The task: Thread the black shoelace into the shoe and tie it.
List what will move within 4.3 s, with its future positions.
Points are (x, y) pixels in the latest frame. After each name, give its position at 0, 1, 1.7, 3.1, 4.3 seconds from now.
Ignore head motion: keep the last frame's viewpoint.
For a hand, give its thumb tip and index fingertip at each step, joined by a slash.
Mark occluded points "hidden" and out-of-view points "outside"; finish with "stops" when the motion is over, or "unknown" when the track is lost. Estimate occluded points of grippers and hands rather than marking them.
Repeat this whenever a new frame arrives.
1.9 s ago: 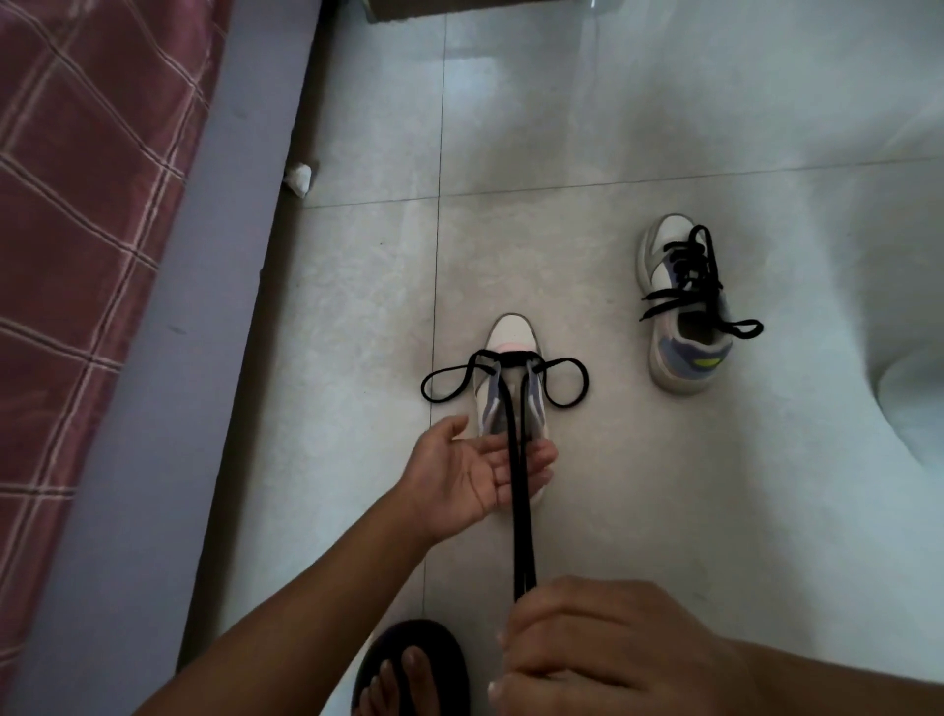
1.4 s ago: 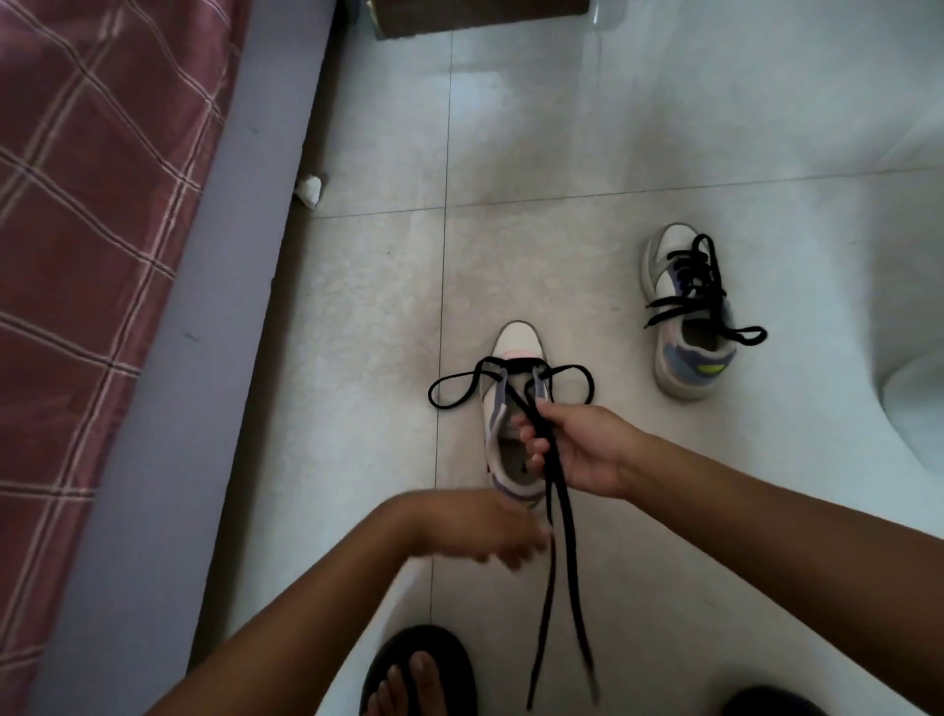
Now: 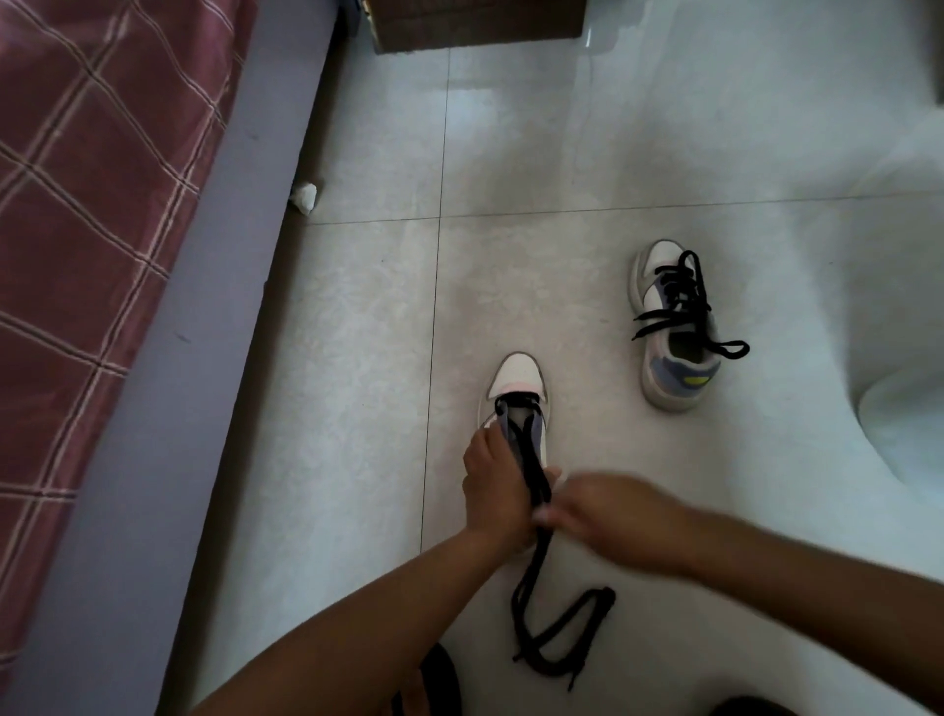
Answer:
white and purple sneaker: (518, 435) (519, 468) (516, 470) (513, 476) (514, 458)
black shoelace: (541, 517) (558, 528) (559, 530) (558, 534) (528, 496)
left hand: (547, 462)/(497, 415) (512, 429)/(506, 426) (489, 448)/(489, 442) (490, 422)/(491, 426) (545, 490)/(489, 440)
right hand: (535, 501)/(556, 513) (540, 424)/(534, 418) (536, 427)/(535, 423) (515, 419)/(514, 422) (542, 528)/(533, 510)

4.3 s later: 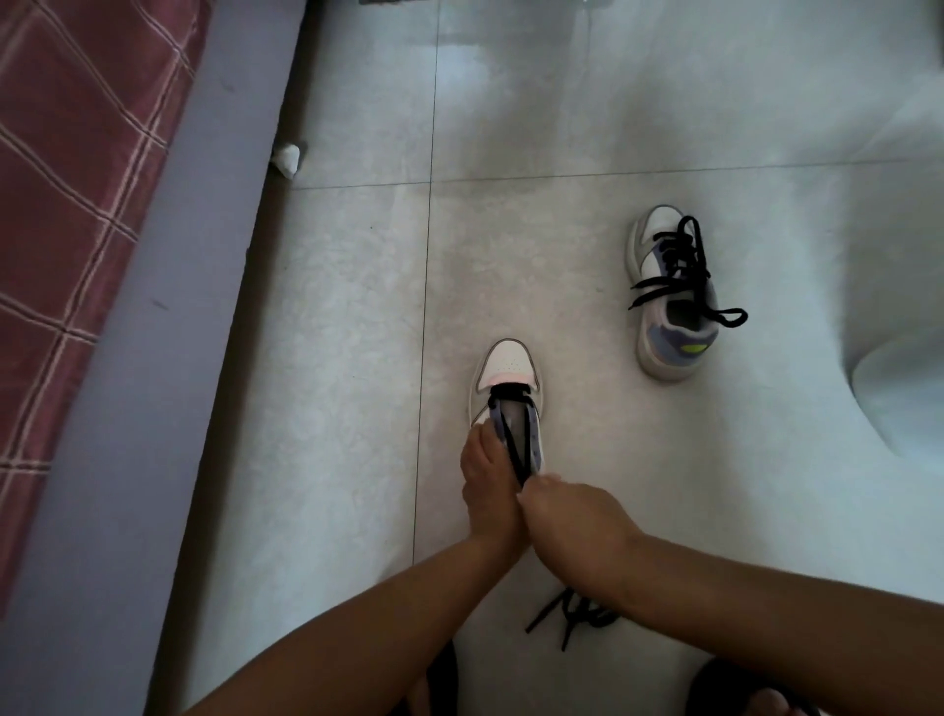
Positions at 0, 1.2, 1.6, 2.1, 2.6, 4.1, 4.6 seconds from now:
white and purple sneaker: (509, 428) (512, 443) (512, 443) (512, 443) (515, 447) (543, 413) (543, 413)
black shoelace: (524, 465) (546, 510) (515, 418) (517, 409) (518, 402) (584, 347) (564, 368)
left hand: (540, 460)/(483, 410) (500, 459)/(518, 468) (458, 407)/(464, 425) (302, 367)/(300, 387) (515, 400)/(496, 387) outside unknown
right hand: (538, 496)/(529, 479) (515, 442)/(506, 465) (569, 424)/(561, 430) (721, 430)/(722, 448) (530, 417)/(545, 412) unknown

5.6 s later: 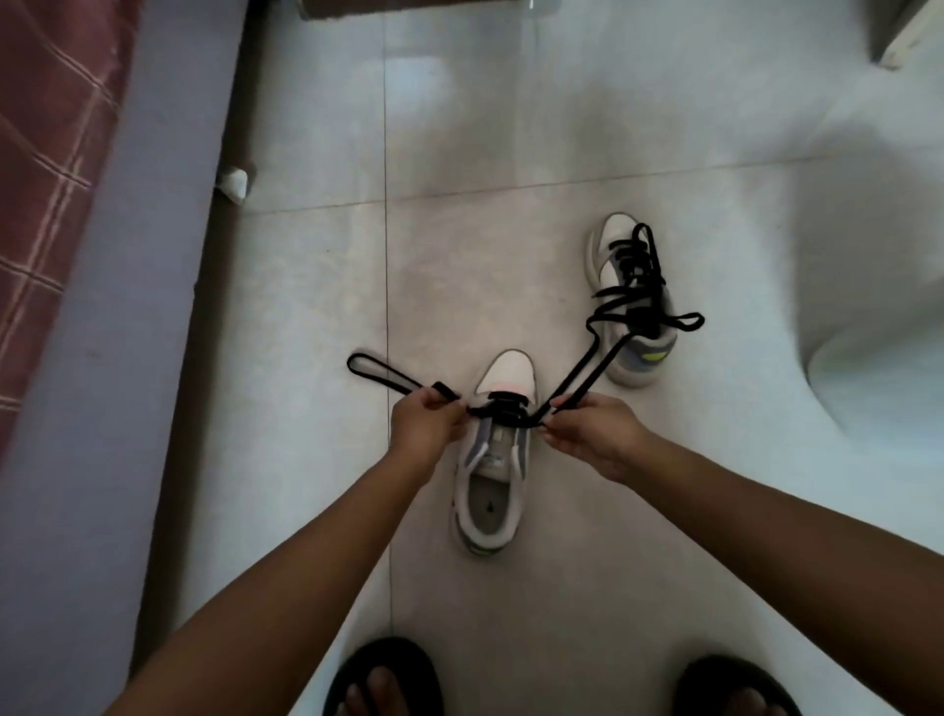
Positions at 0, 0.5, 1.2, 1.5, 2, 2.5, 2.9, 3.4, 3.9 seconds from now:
left hand: (461, 407)/(462, 402) (466, 414)/(466, 409) (471, 419)/(463, 416) (470, 419)/(463, 414) (470, 409)/(465, 406) (478, 418)/(469, 419) (481, 420)/(479, 428) (493, 445)/(479, 420) (481, 438)/(481, 422)
right hand: (547, 426)/(553, 407) (541, 431)/(547, 413) (541, 431)/(546, 417) (539, 430)/(545, 416) (542, 424)/(544, 416) (543, 434)/(544, 427) (525, 431)/(529, 420) (497, 443)/(513, 408) (525, 441)/(516, 427)

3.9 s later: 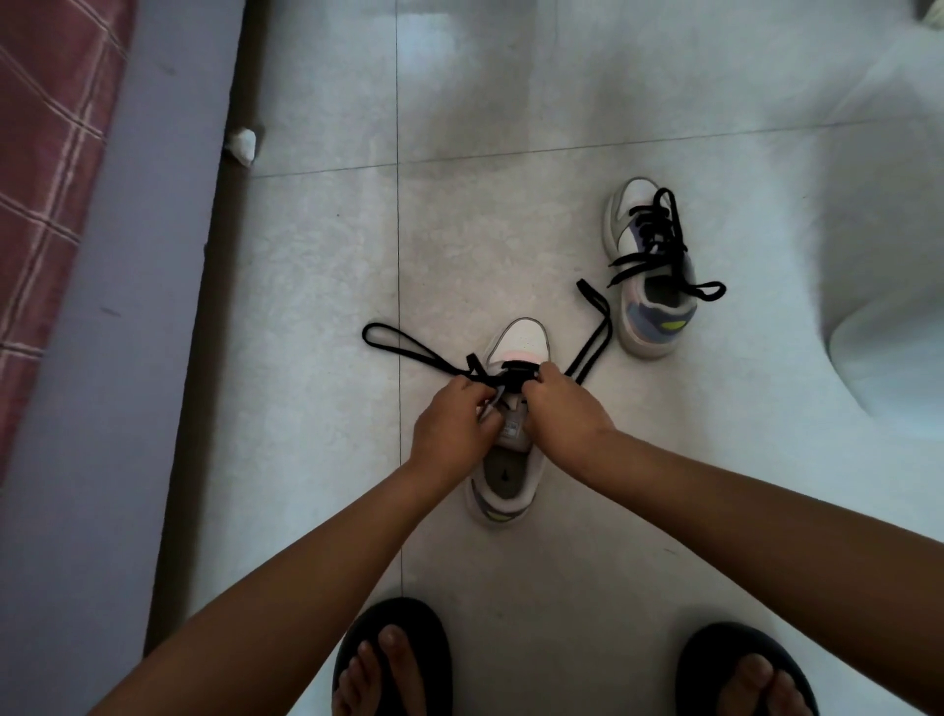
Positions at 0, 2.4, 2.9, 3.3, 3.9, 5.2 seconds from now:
white and purple sneaker: (510, 419) (472, 348) (472, 348) (478, 348) (479, 356) (494, 421)
black shoelace: (512, 378) (457, 403) (501, 381) (493, 374) (480, 414) (531, 457)
left hand: (494, 404)/(494, 389) (464, 373)/(497, 405) (464, 390)/(446, 386) (493, 361)/(459, 339) (520, 376)/(466, 354) (481, 385)/(481, 393)
right hand: (538, 407)/(528, 394) (491, 613)/(443, 607) (485, 348)/(470, 377) (488, 392)/(486, 434) (483, 539)/(505, 533) (501, 386)/(512, 390)

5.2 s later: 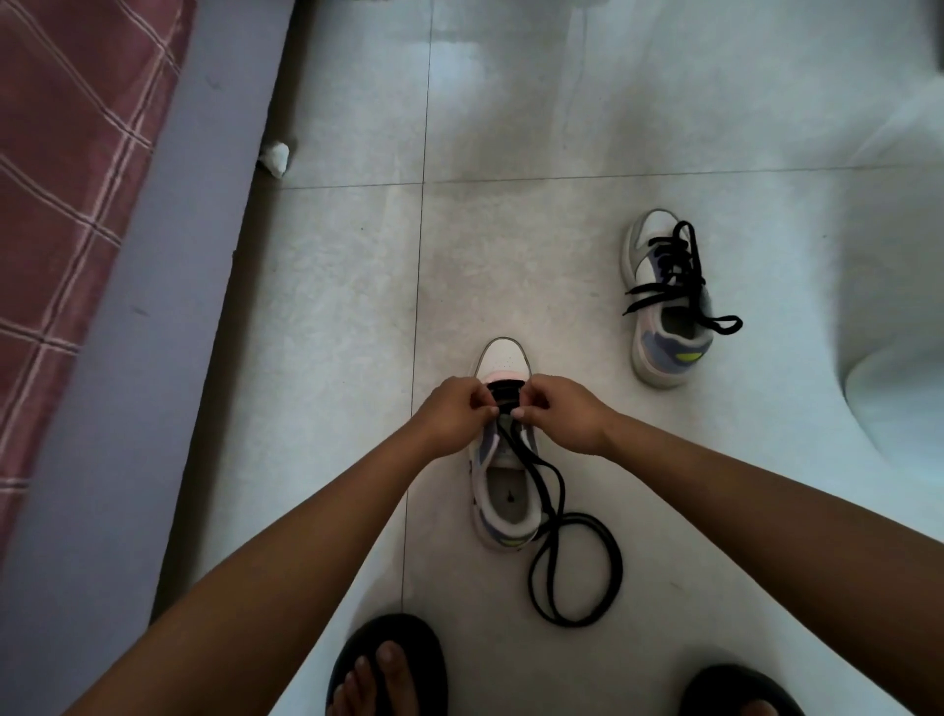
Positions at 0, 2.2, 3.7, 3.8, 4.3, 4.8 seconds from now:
white and purple sneaker: (504, 441) (513, 435) (518, 444) (518, 444) (513, 444) (520, 459)
black shoelace: (540, 480) (548, 478) (482, 418) (473, 409) (452, 389) (491, 376)
left hand: (493, 404)/(493, 412) (512, 458)/(476, 418) (446, 396)/(453, 397) (399, 378)/(408, 375) (317, 336)/(330, 328) (469, 359)/(506, 372)
right hand: (513, 407)/(524, 411) (541, 500)/(530, 491) (532, 485)/(517, 489) (559, 422)/(545, 417) (490, 409)/(494, 409) (499, 386)/(500, 410)

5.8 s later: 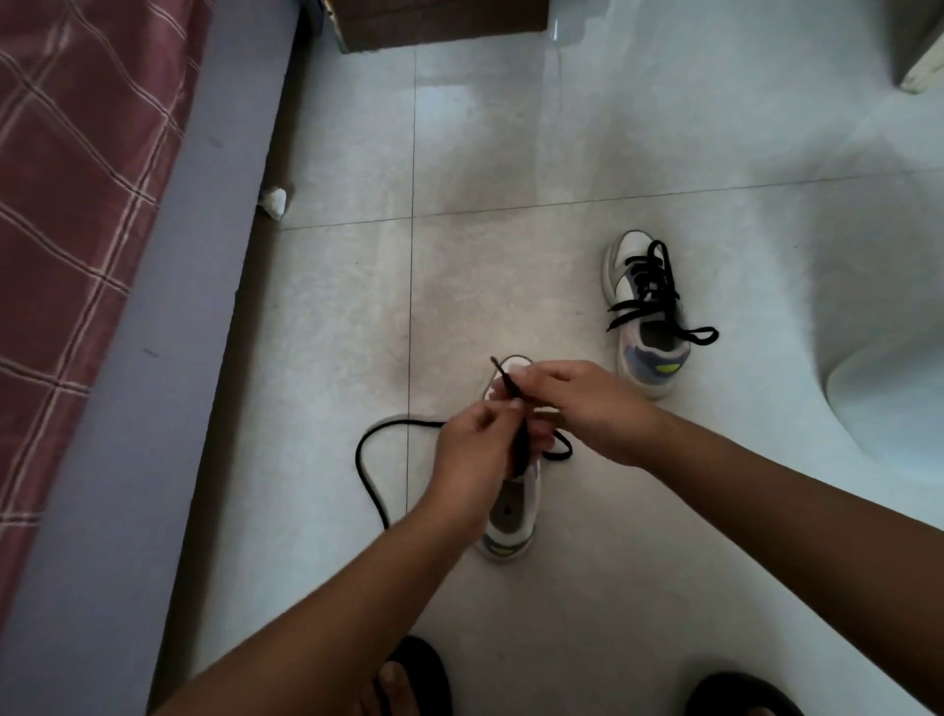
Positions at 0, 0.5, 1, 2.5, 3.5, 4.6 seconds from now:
white and purple sneaker: (510, 475) (510, 451) (514, 424) (543, 383) (541, 407) (546, 486)
black shoelace: (518, 428) (559, 456) (531, 426) (565, 389) (557, 420) (533, 445)
left hand: (514, 399)/(535, 410) (513, 464)/(523, 452) (505, 415)/(503, 419) (539, 393)/(564, 391) (506, 402)/(529, 381) (484, 398)/(499, 432)
right hand: (510, 375)/(496, 404) (687, 338)/(672, 361) (576, 406)/(576, 412) (562, 420)/(580, 376) (560, 408)/(556, 392) (637, 317)/(628, 303)

